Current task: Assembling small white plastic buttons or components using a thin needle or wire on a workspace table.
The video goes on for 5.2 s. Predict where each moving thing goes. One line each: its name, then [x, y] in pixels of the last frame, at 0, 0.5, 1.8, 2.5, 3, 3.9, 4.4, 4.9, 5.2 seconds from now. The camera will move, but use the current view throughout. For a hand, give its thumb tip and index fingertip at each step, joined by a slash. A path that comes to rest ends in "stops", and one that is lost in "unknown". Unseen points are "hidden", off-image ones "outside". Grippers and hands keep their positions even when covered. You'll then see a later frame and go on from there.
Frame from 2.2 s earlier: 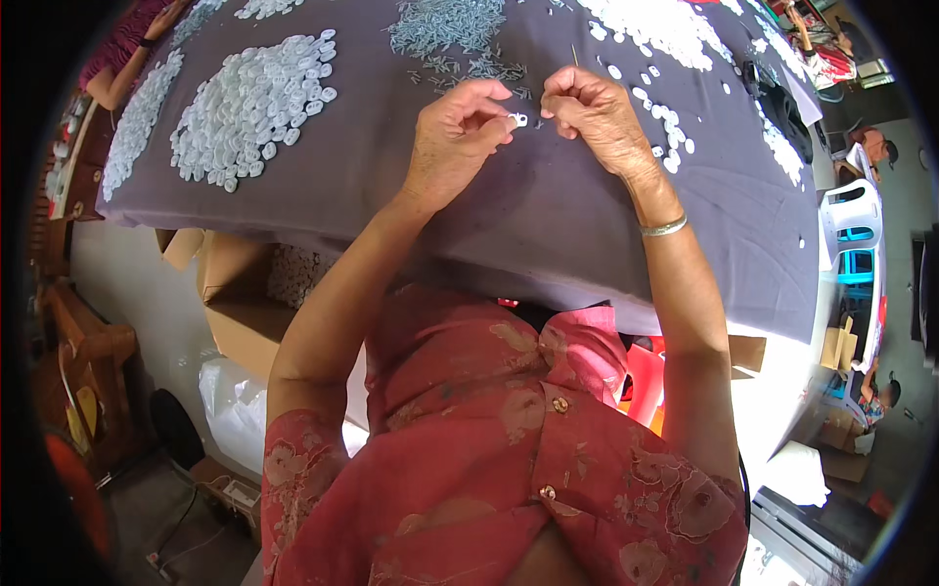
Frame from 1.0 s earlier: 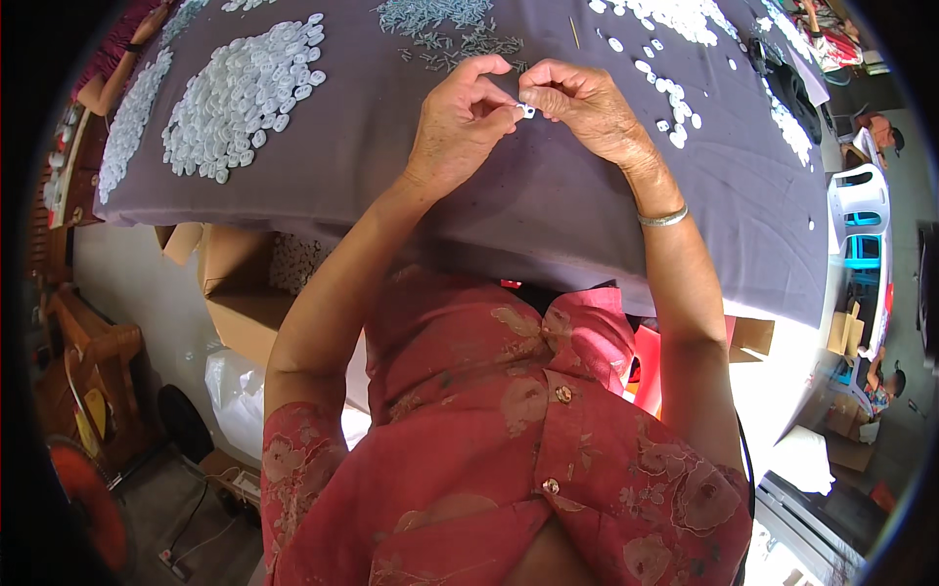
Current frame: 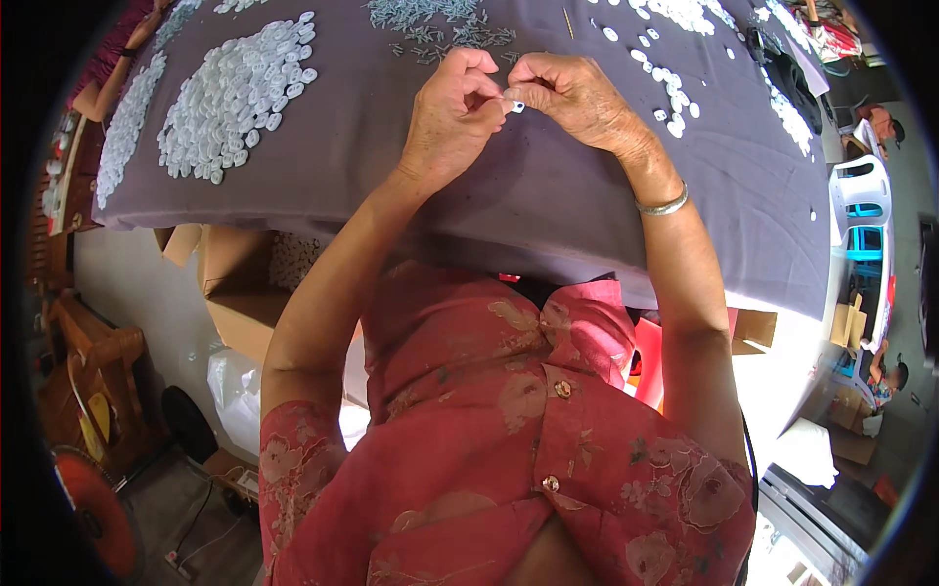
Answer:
white oval two-hole plastic piece: [675, 129] [675, 129] hidden [654, 131] [523, 64] [518, 71] [517, 74] [516, 78] [510, 82]
left hand: [506, 102]/[500, 96] [503, 99]/[489, 70] [496, 93]/[485, 67] [500, 94]/[486, 67] [506, 94]/[493, 68] stops
right hand: [512, 89]/[519, 86] [506, 83]/[514, 94] [660, 130]/[660, 118] [656, 135]/[662, 130] [531, 62]/[524, 61] [528, 67]/[521, 65] [526, 71]/[520, 71] [525, 75]/[521, 74] [519, 80]/[517, 78]

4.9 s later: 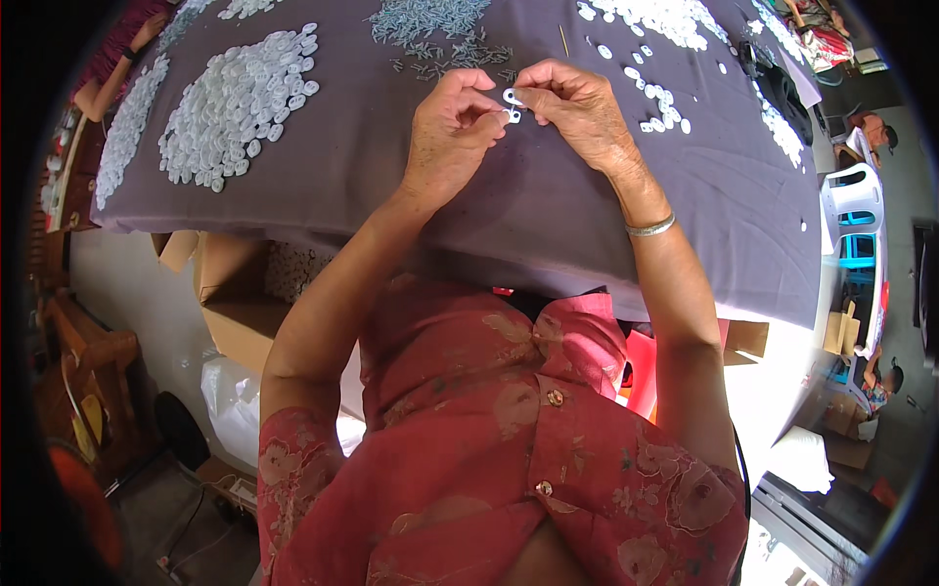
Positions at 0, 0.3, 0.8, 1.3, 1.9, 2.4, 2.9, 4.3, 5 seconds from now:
white oval two-hole plastic piece: [512, 116] [512, 113] [502, 111] [515, 116] [518, 122] [511, 111] [508, 110] [515, 126] [507, 139]
white oval two-hole plastic piece: [514, 97] [507, 100] [505, 98] [513, 109] [518, 112] [511, 100] [511, 102] [515, 123] [507, 136]
left hand: [504, 114]/[494, 87] [504, 113]/[493, 84] [499, 108]/[479, 80] [503, 112]/[494, 83] [507, 120]/[488, 78] [502, 111]/[473, 70] [500, 112]/[474, 72] [505, 117]/[511, 94] [505, 126]/[517, 97]
right hand: [522, 92]/[518, 92] [516, 98]/[514, 95] [510, 105]/[510, 96] [509, 126]/[497, 95] [507, 138]/[495, 80] [523, 103]/[514, 88] [516, 115]/[512, 99] [498, 138]/[516, 113] [497, 152]/[523, 136]

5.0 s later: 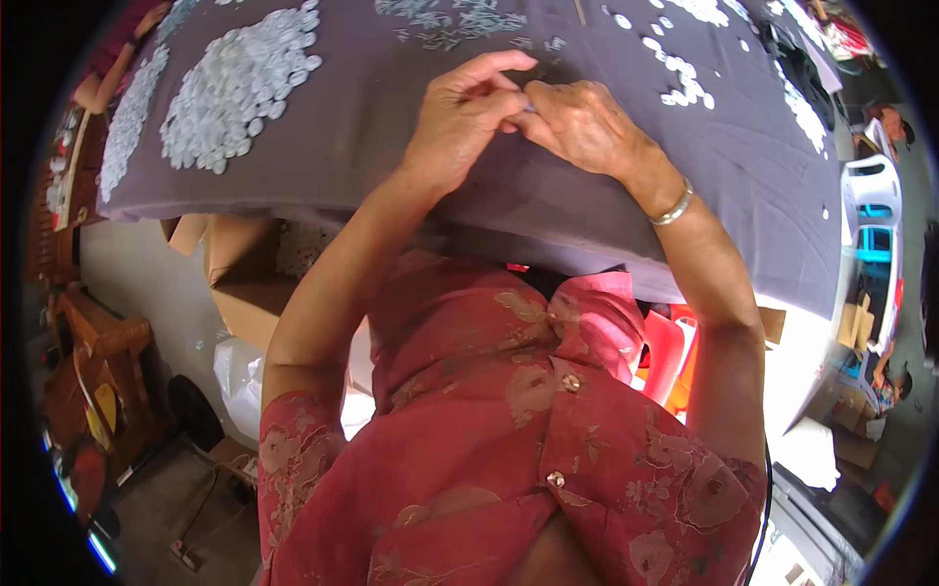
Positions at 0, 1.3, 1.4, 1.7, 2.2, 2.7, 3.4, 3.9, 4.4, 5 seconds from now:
white oval two-hole plastic piece: [527, 110] [527, 108] [530, 105] [528, 106] [527, 108] [529, 116] [513, 88] [501, 68] hidden hidden
white oval two-hole plastic piece: [527, 107] [527, 106] [530, 102] [529, 102] [527, 105] [530, 114] [513, 85] [501, 65] hidden hidden
left hand: [525, 96]/[537, 66] [524, 98]/[524, 65] [523, 98]/[520, 64] [523, 99]/[512, 65] [523, 101]/[511, 64] [527, 105]/[533, 68] [523, 94]/[533, 63] [484, 58]/[471, 28] [252, 22]/[250, 21] [363, 32]/[368, 24]
right hand: [517, 123]/[544, 107] [517, 119]/[541, 100] [517, 119]/[541, 100] [521, 121]/[540, 98] [521, 123]/[539, 101] [516, 128]/[545, 113] [520, 113]/[542, 102] [532, 114]/[566, 96] [561, 72]/[587, 99] [714, 30]/[707, 81]

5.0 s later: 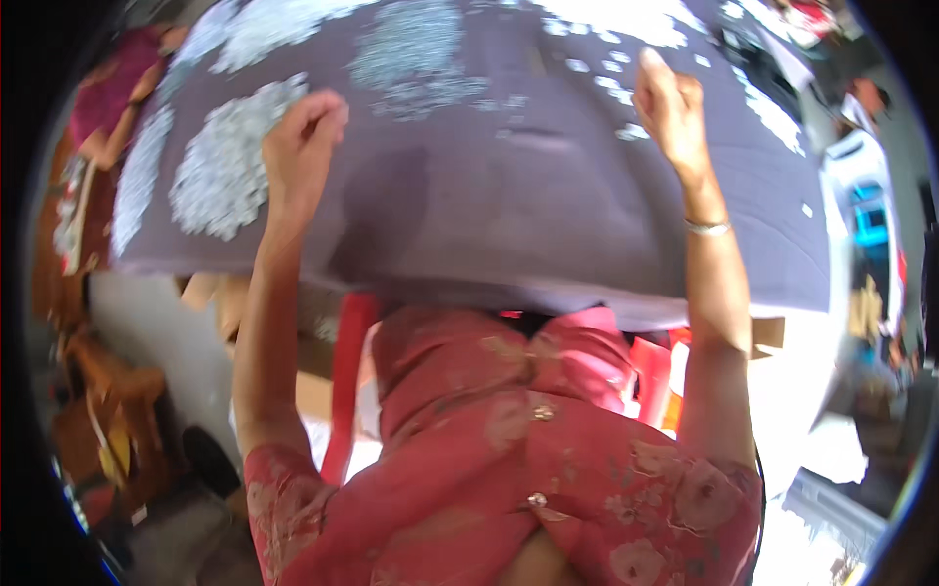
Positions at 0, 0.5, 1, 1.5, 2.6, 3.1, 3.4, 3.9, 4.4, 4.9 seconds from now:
white oval two-hole plastic piece: [625, 135] [625, 135] [628, 139] [553, 114] [495, 128] [494, 129] [472, 117] [464, 119] [471, 121] [489, 136]
left hand: [342, 112]/[345, 104] [512, 155]/[515, 149] [512, 156]/[515, 149] [510, 151]/[511, 137] [488, 135]/[480, 99] [483, 133]/[478, 96] [468, 122]/[452, 93] [459, 121]/[445, 97] [464, 123]/[453, 102] [487, 136]/[475, 101]
right hand: [654, 57]/[657, 110] [681, 106]/[681, 115] [633, 140]/[638, 132] [556, 107]/[554, 104] [505, 130]/[505, 127] [502, 133]/[502, 134] [545, 95]/[544, 96] [529, 126]/[529, 119] [524, 126]/[525, 122] [519, 121]/[515, 117]

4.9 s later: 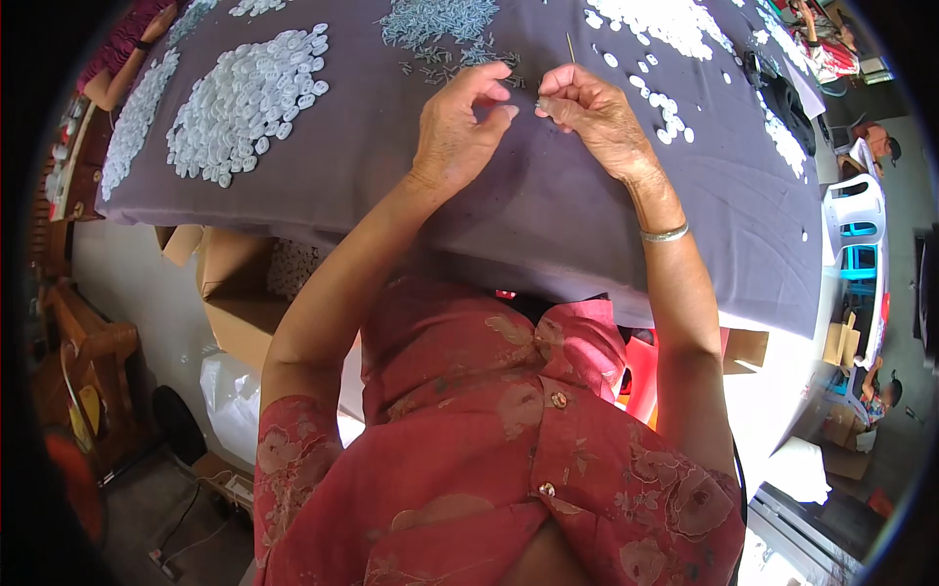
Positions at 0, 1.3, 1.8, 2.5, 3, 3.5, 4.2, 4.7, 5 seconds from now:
small gray metal pin: [537, 105] [525, 111] [521, 101] [517, 104] hidden hidden hidden hidden hidden
left hand: [508, 110]/[501, 73] [520, 108]/[518, 77] [516, 99]/[513, 65] [505, 99]/[503, 64] [474, 92]/[484, 73] [451, 73]/[448, 54] [514, 107]/[511, 71] stops
right hand: [544, 100]/[540, 96] [529, 119]/[527, 93] [534, 98]/[524, 110] [529, 113]/[528, 112] [554, 107]/[555, 110] [509, 116]/[509, 105] [532, 101]/[533, 99] [550, 116]/[549, 107] [553, 120]/[552, 116]

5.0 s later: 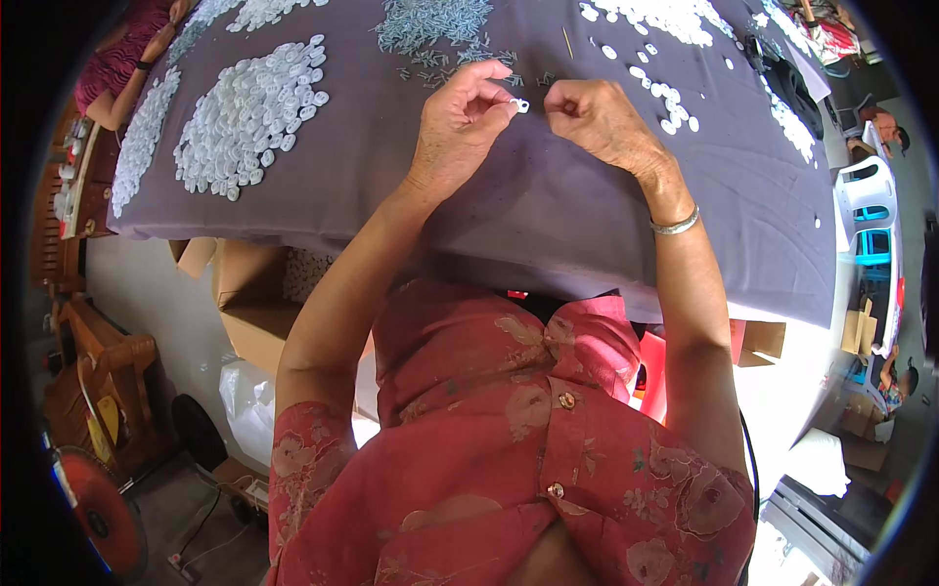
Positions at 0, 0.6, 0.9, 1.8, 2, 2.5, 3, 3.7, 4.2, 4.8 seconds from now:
white oval two-hole plastic piece: [521, 105] [532, 115] [533, 117] [534, 120] [532, 121] [530, 117] [528, 107] [522, 115] stops
right hand: [557, 117]/[556, 113] [547, 97]/[545, 95] [544, 100]/[541, 88] [544, 103]/[533, 89] [543, 104]/[530, 90] [540, 102]/[529, 86] [543, 112]/[535, 108] [539, 124]/[537, 122] [676, 127]/[671, 114] [668, 128]/[665, 119]

